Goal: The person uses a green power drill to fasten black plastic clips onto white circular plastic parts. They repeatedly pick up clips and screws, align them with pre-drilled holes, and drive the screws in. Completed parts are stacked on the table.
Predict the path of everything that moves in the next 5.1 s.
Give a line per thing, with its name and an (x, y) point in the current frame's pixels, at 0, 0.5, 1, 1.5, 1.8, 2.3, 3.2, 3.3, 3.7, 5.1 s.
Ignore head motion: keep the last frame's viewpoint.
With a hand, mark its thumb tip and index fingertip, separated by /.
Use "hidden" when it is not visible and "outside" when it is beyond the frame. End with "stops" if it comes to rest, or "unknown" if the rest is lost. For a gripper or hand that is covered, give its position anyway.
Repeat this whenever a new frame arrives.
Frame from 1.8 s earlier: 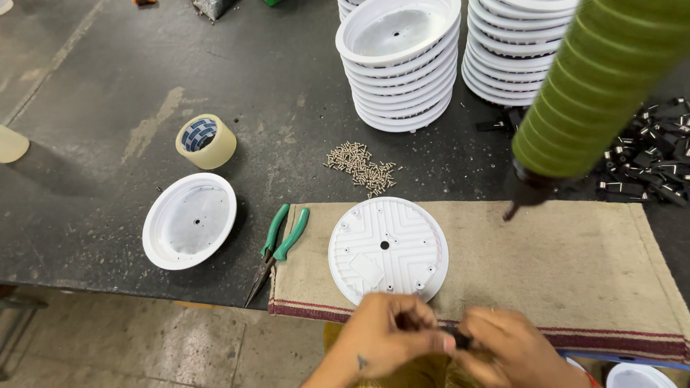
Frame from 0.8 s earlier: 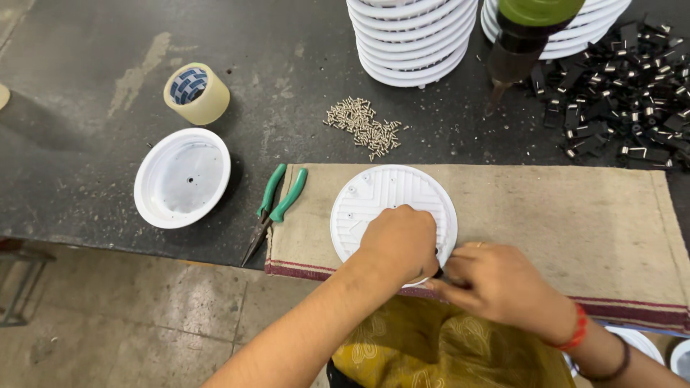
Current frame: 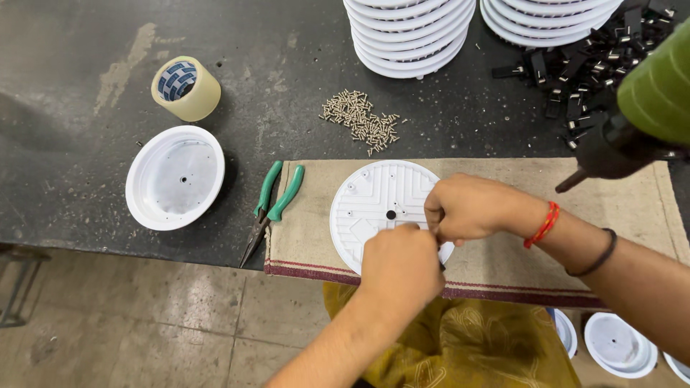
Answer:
green power drill: (641, 113) (641, 113) (641, 113) (641, 113) (641, 113) (641, 113) (641, 113) (641, 113) (584, 93) (559, 191)
black plastic spring clip: (441, 264) (430, 261) (433, 254) (438, 252) (438, 252) (433, 252) (439, 247) (439, 247) (440, 249) (440, 241)
small silver screw: hidden hidden hidden hidden (404, 134) (416, 132) (444, 239) stops
left hand: (427, 265)/(424, 254) (428, 260)/(420, 262) (427, 253)/(420, 256) (430, 255)/(424, 252) (432, 257)/(424, 254) (427, 253)/(417, 255) (430, 250)/(419, 252) (431, 249)/(420, 252) (434, 254)/(421, 255) (430, 247)/(421, 250)
right hand: (444, 233)/(446, 235) (432, 151)/(424, 144) (398, 141)/(404, 136) (404, 135)/(403, 129) (410, 136)/(410, 132) (422, 140)/(419, 133) (470, 204)/(473, 192) (489, 176)/(492, 166) (578, 32)/(570, 46) (460, 208)/(486, 177)

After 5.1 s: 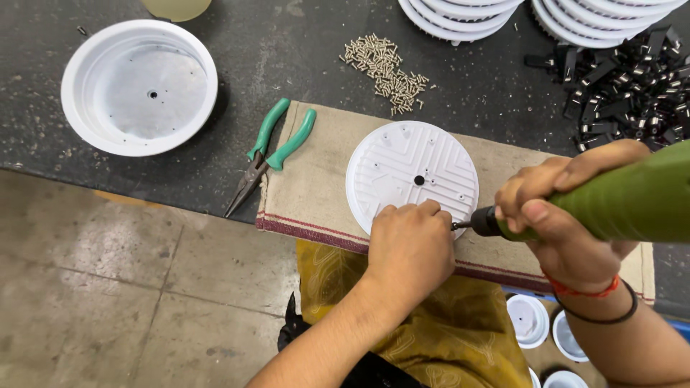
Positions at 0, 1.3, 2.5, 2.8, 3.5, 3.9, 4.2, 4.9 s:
white round ribbed plastic housing: (413, 183) (413, 183) (413, 183) (413, 183) (413, 183) (413, 183) (413, 183) (428, 229)
green power drill: (604, 202) outside (688, 188) (678, 197) (621, 220) (616, 219) (630, 197) outside
black plastic spring clip: (453, 230) (457, 252) stops
left hand: (449, 236)/(439, 237) (387, 98)/(391, 98) (450, 242)/(453, 228) (449, 251)/(453, 243) (455, 256)/(434, 212) (453, 254)/(433, 210) (455, 250)/(434, 208) (423, 285)/(457, 257)
right hand: (536, 203)/(580, 175) (664, 169)/outside (615, 200)/(663, 176) (601, 207)/(649, 180) (555, 217)/(597, 193) (518, 224)/(567, 203) (499, 222)/(539, 201) outside

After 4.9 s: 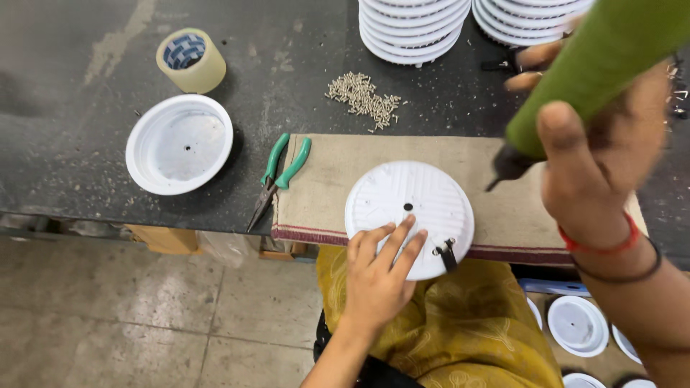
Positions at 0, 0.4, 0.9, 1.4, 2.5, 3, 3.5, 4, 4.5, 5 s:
white round ribbed plastic housing: (409, 219) (421, 226) (446, 238) (394, 216) (401, 191) (394, 188) stops
green power drill: (582, 75) (640, 41) stops
black plastic spring clip: hidden hidden hidden hidden (492, 142) (460, 235) (460, 244) (455, 243) (453, 239) (468, 277)
left hand: (406, 261)/(423, 230) (419, 260)/(432, 220) (404, 225)/(404, 194) (378, 209)/(358, 190) (367, 155)/(357, 146) (457, 247)/(455, 236) (454, 251)/(451, 240) (443, 248)/(439, 240) (436, 245)/(433, 237) (461, 290)/(464, 277)
right hand: (549, 118)/(583, 60) (470, 288)/(467, 227) (499, 245)/(477, 215) (424, 242)/(417, 215) (504, 142)/(507, 139) (470, 244)/(463, 227) (469, 247)/(465, 232) (471, 247)/(467, 235) (469, 246)/(453, 231) (482, 279)/(473, 273)

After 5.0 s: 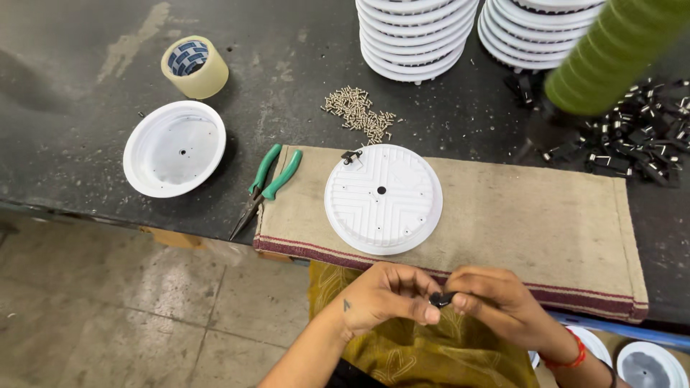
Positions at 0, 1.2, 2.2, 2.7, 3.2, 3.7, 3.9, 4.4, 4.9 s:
black plastic spring clip: (441, 300) (441, 262) (422, 225) (421, 228) (417, 239) (420, 241) (416, 241) (407, 241) (409, 239)
left hand: (430, 313)/(437, 299) (432, 256)/(417, 242) (410, 223)/(403, 210) (411, 222)/(407, 208) (415, 219)/(420, 212) (416, 216)/(421, 211) (409, 238)/(412, 234) (407, 242)/(402, 237) (412, 238)/(405, 237)
right hand: (457, 304)/(449, 295) (429, 270)/(441, 263) (434, 209)/(428, 206) (423, 203)/(430, 202) (414, 262)/(412, 246) (413, 259)/(412, 249) (458, 190)/(455, 182) (384, 131)/(386, 125) (387, 131)/(389, 127)

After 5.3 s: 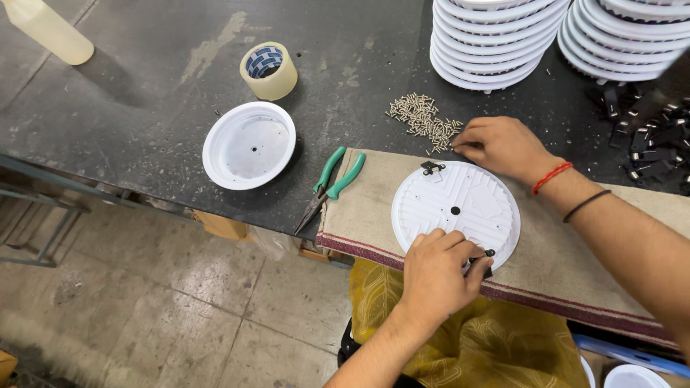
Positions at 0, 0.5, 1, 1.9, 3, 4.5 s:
right hand: (459, 152)/(457, 146) (458, 150)/(454, 147) (472, 147)/(463, 145) (485, 122)/(478, 118) (474, 142)/(478, 133) (476, 143)/(473, 134)

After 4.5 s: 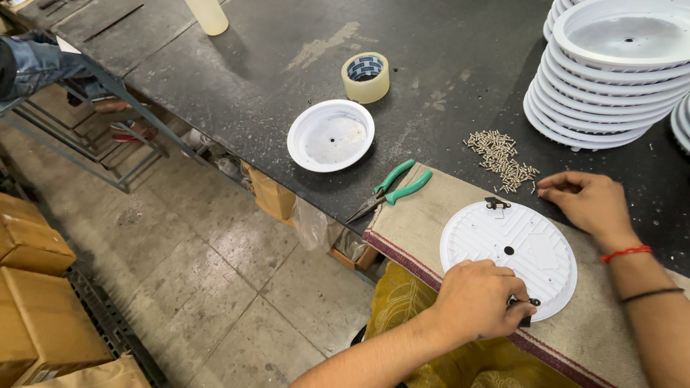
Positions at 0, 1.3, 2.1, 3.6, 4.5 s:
right hand: (544, 193)/(544, 184) (551, 310)/(552, 297) (556, 314)/(547, 298) outside (680, 281)/outside

